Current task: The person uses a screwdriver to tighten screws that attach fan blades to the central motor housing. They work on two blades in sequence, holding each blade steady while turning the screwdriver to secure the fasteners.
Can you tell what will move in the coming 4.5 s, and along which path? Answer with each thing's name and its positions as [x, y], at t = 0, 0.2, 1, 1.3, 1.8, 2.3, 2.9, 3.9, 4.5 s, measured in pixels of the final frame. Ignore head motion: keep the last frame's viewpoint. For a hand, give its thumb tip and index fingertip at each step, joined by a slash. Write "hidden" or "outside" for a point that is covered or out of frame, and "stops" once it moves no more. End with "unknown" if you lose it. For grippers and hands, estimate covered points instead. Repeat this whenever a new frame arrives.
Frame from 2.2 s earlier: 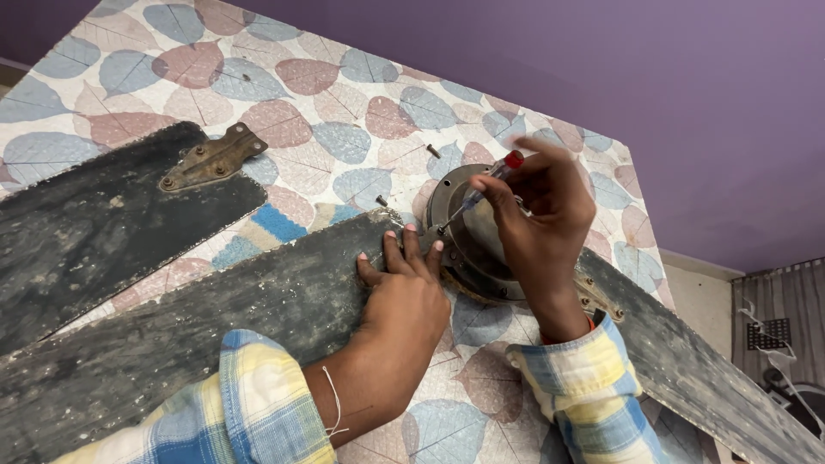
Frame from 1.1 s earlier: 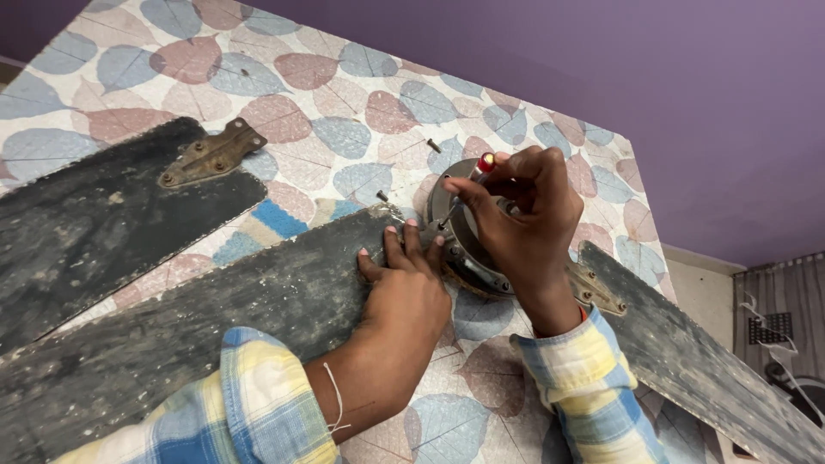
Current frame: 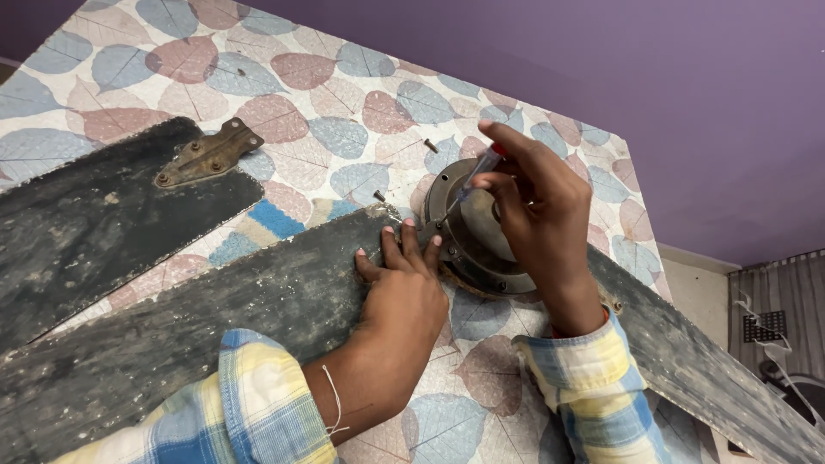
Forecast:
red-capped screwdriver: [472, 180] [468, 192] [462, 192] [464, 192] [468, 185] [483, 186] [474, 197] [504, 199] [505, 201]
ceiling fan motor with attached blades: [481, 228] [481, 228] [479, 227] [470, 225] [462, 213] [481, 210] [476, 217] [482, 200] [482, 209]
left hand: [406, 292]/[430, 232] [405, 296]/[429, 234] [404, 293]/[428, 231] [405, 292]/[426, 227] [410, 278]/[425, 219] [422, 272]/[434, 216] [435, 280]/[441, 229] [470, 319]/[464, 257] [422, 303]/[443, 251]
right hand: [476, 171]/[488, 126] [480, 168]/[495, 143] [478, 171]/[483, 150] [476, 164]/[498, 172] [482, 148]/[502, 168] [499, 159]/[511, 139] [477, 189]/[481, 165] [485, 197]/[502, 183] [500, 209]/[525, 155]

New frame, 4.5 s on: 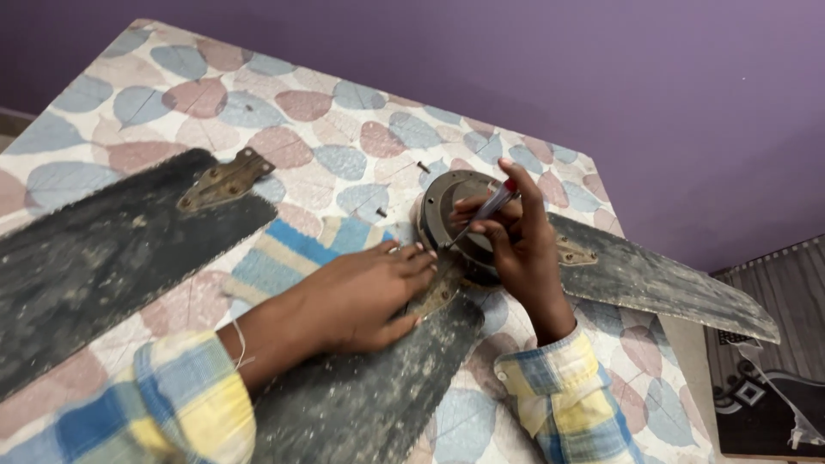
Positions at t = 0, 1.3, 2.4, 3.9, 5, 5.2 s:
red-capped screwdriver: [486, 210] [501, 223] [514, 200] [636, 416] [405, 261] [379, 279]
ceiling fan motor with attached blades: [464, 222] [476, 208] [469, 206] [458, 223] [470, 251] [470, 251]
blue and beige striped cloth: [297, 255] [297, 255] [297, 255] [297, 255] [366, 274] [376, 296]
left hand: [413, 319]/[429, 266] [430, 344]/[453, 310] [439, 314]/[461, 262] [506, 334]/[505, 291] [341, 256]/[362, 223] [357, 291]/[371, 257]
right hand: [482, 219]/[501, 164] [495, 224]/[526, 179] [498, 200]/[558, 155] [614, 431]/[683, 383] [405, 284]/[410, 248] [400, 296]/[386, 263]

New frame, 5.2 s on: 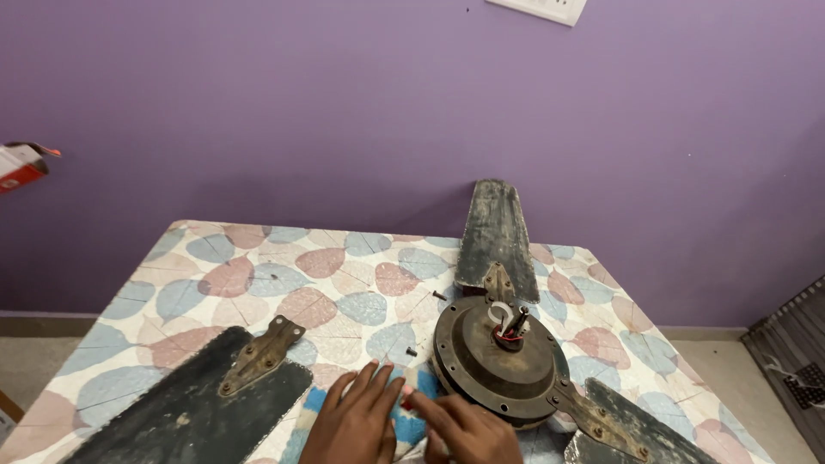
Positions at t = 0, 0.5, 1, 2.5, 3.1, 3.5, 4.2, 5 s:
red-capped screwdriver: [409, 402] [555, 393] [542, 370] [645, 404] [611, 410] [623, 408] [604, 433] outside
ceiling fan motor with attached blades: [499, 354] [489, 364] [497, 348] [527, 346] stops
blue and beige striped cloth: [410, 423] [310, 429] [324, 410] [282, 433] [272, 410] [270, 410] [295, 408] [368, 435]
small dark screw: [411, 352] [411, 352] [411, 352] [411, 352] hidden hidden hidden [537, 379]
left hand: [387, 422]/[396, 378] [414, 429]/[403, 382] [452, 421]/[419, 324] [410, 430]/[407, 380] [390, 386]/[406, 359] [405, 382]/[419, 369] [470, 444]/[468, 419] outside/[452, 452]
right hand: [434, 417]/[413, 382] [575, 408]/[558, 345] [546, 382]/[535, 339] [660, 406]/[622, 346] [594, 369]/[584, 344] [598, 362]/[592, 337] outside/[475, 437] [541, 407]/[546, 391]

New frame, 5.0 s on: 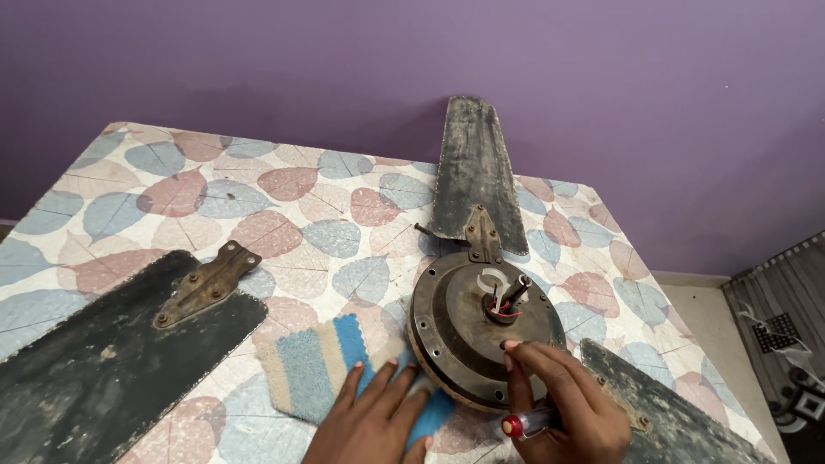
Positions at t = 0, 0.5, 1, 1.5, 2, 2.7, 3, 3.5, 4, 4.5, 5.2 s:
red-capped screwdriver: [535, 423] [514, 420] [456, 426] [457, 434] [421, 357] [353, 231] [401, 256] [502, 307] [549, 383] [502, 415] [444, 454]
dark fan blade with metal bracket: [110, 367] [110, 367] [110, 367] [110, 367] [110, 367] outside outside [283, 384] [276, 348] [274, 358] [270, 376]
blue and beige striped cloth: [338, 374] [383, 393] [397, 372] [389, 370] [444, 390] [444, 390] [444, 390] [444, 390] [444, 390] [444, 390] [416, 427]
small dark screw: [504, 345] [486, 356] [452, 376] [424, 392] [434, 380] [434, 380] [434, 380] hidden hidden hidden hidden
left hand: [425, 438]/[419, 391] [396, 383]/[403, 340] [381, 359]/[383, 318] [401, 356]/[397, 322] [336, 379]/[334, 334] [305, 377]/[283, 313] [303, 372]/[301, 300] [406, 356]/[420, 290] [392, 376]/[398, 330] [395, 399]/[398, 326] [377, 414]/[384, 327]
right hand: [506, 365]/[513, 351] [489, 365]/[498, 352] [450, 407]/[449, 369] [440, 402]/[435, 376] [443, 341]/[405, 306] [325, 240]/[327, 251] [371, 267]/[371, 270] [466, 299]/[455, 302] [494, 347]/[486, 332] [410, 450]/[416, 436] [447, 434]/[442, 406]

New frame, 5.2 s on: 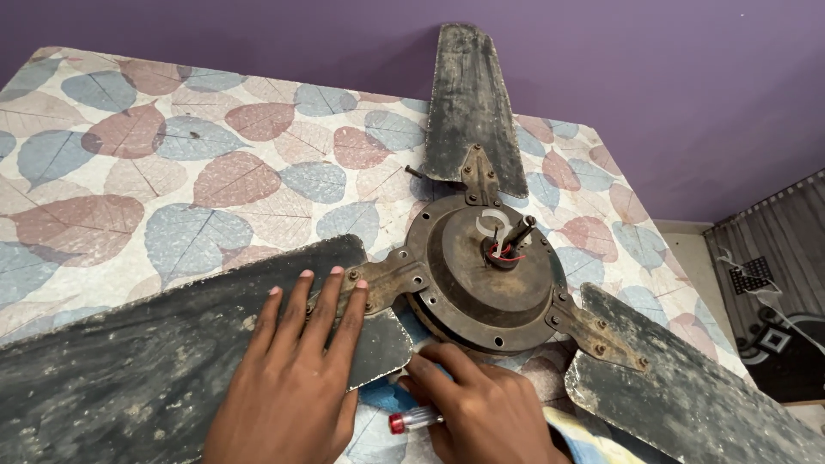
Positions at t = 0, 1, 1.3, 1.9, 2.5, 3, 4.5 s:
red-capped screwdriver: [420, 419] [441, 449] [449, 462] [535, 367] [482, 353] [485, 349] [493, 339]
dark fan blade with metal bracket: [168, 374] [169, 373] [171, 380] [180, 387] [173, 391] [169, 385] [150, 391]
blue and beige striped cloth: [387, 397] [386, 413] [385, 439] [395, 458] stops
small dark screw: hidden hidden hidden [480, 313] [444, 309] [443, 300] [458, 295]
left hand: [348, 381]/[352, 291] [360, 374]/[387, 300] [395, 401]/[403, 319] [421, 436]/[416, 341] [375, 379]/[391, 310] [337, 368]/[375, 294] [367, 371]/[399, 294]
right hand: [423, 398]/[417, 370] [406, 441]/[391, 425] [408, 431]/[394, 418] [487, 329]/[489, 309] [479, 339]/[456, 313] [456, 323]/[445, 297] [492, 323]/[464, 301]

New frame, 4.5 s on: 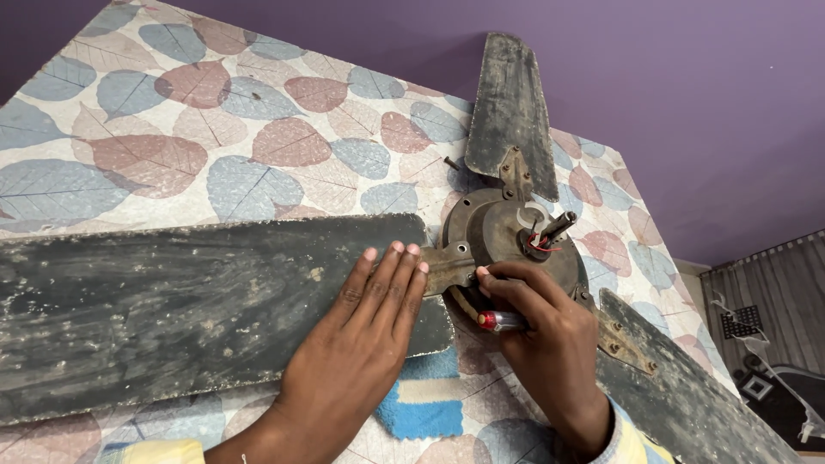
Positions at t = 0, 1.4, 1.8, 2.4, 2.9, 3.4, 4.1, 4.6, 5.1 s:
red-capped screwdriver: [505, 321] [508, 322] [490, 322] [497, 305] [481, 295] [493, 287] [496, 296] [480, 299] [482, 309]
dark fan blade with metal bracket: [187, 316] [203, 326] [201, 316] [171, 297] [153, 293] [148, 282] [147, 298] [167, 332] [186, 326]
small dark screw: [476, 277] [469, 287] [455, 288] [458, 270] [448, 269] [453, 261] [456, 269] [448, 274] [451, 279]
left hand: [383, 334]/[424, 266] [395, 351]/[406, 279] [333, 353]/[344, 285] [307, 330]/[352, 270] [300, 326]/[364, 266] [282, 318]/[366, 251] [300, 334]/[362, 265] [312, 353]/[352, 281] [405, 312]/[411, 254]
right hand: [505, 307]/[483, 281] [500, 301]/[481, 285] [485, 299]/[471, 286] [484, 287]/[469, 271] [487, 287]/[460, 270] [498, 282]/[461, 262] [494, 290]/[463, 272] [482, 287]/[460, 274] [476, 293]/[464, 273]

